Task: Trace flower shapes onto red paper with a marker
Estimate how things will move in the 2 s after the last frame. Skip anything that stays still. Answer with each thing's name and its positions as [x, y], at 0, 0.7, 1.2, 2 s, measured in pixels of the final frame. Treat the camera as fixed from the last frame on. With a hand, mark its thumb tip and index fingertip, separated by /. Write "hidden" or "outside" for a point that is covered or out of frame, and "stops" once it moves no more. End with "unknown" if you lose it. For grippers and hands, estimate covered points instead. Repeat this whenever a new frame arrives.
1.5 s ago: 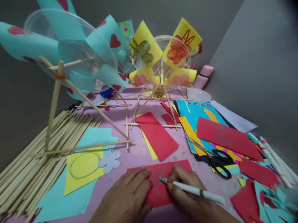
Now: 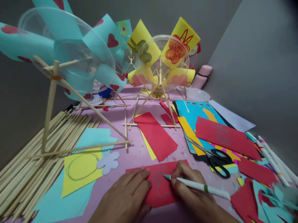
white marker with teal tip: [197, 186] [193, 190] [195, 188] [214, 176]
left hand: [142, 200]/[151, 187] [141, 196]/[152, 185] [142, 197]/[152, 186] [145, 198]/[151, 180]
right hand: [175, 181]/[177, 186] [173, 186]/[174, 190] [176, 187]/[176, 191] [187, 163]/[190, 171]

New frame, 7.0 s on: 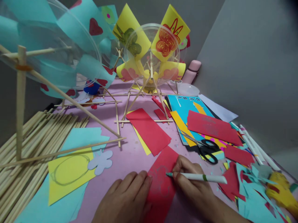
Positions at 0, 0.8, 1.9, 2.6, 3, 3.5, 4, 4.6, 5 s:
white marker with teal tip: [197, 177] [193, 185] [192, 180] [196, 179] [197, 180] [197, 181] [198, 186] [192, 185] [193, 182]
right hand: [177, 173]/[177, 181] [170, 177]/[173, 184] [170, 171]/[173, 178] [173, 172]/[174, 181] [175, 174]/[176, 183] [174, 176]/[177, 184] [173, 178]/[175, 187] [170, 177]/[172, 185] [171, 173]/[174, 181]

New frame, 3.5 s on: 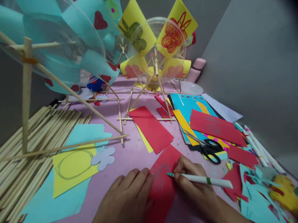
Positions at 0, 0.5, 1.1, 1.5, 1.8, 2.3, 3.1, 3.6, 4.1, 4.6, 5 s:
white marker with teal tip: [200, 180] [201, 185] [195, 183] [195, 181] [196, 180] [199, 181] [200, 182] [198, 186] [196, 182] [198, 182] [200, 183]

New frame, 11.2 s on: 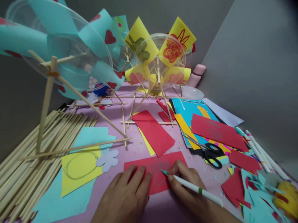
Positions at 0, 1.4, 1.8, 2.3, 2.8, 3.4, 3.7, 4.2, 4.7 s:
white marker with teal tip: [192, 187] [193, 189] [192, 190] [190, 192] [189, 194] [191, 195] [192, 193] [195, 190] [196, 188]
right hand: [171, 174]/[172, 181] [171, 175]/[171, 184] [170, 178]/[171, 187] [167, 180]/[168, 188] [166, 181]/[169, 191] [167, 186]/[171, 195] [169, 188]/[174, 196] [172, 186]/[175, 193] [172, 184]/[176, 192]

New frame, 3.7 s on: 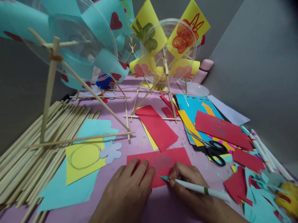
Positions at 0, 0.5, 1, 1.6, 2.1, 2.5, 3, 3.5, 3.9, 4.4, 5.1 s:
white marker with teal tip: [195, 188] [198, 185] [199, 183] [200, 182] [198, 183] [196, 183] [195, 186] [194, 187] [196, 186] [198, 182] [200, 182]
right hand: [172, 182]/[176, 189] [174, 180]/[177, 187] [174, 178]/[178, 185] [175, 171]/[178, 179] [174, 172]/[176, 179] [173, 172]/[175, 179] [171, 176]/[174, 183] [171, 177]/[174, 185] [173, 181]/[177, 187] [174, 178]/[178, 184] [175, 175]/[179, 182]

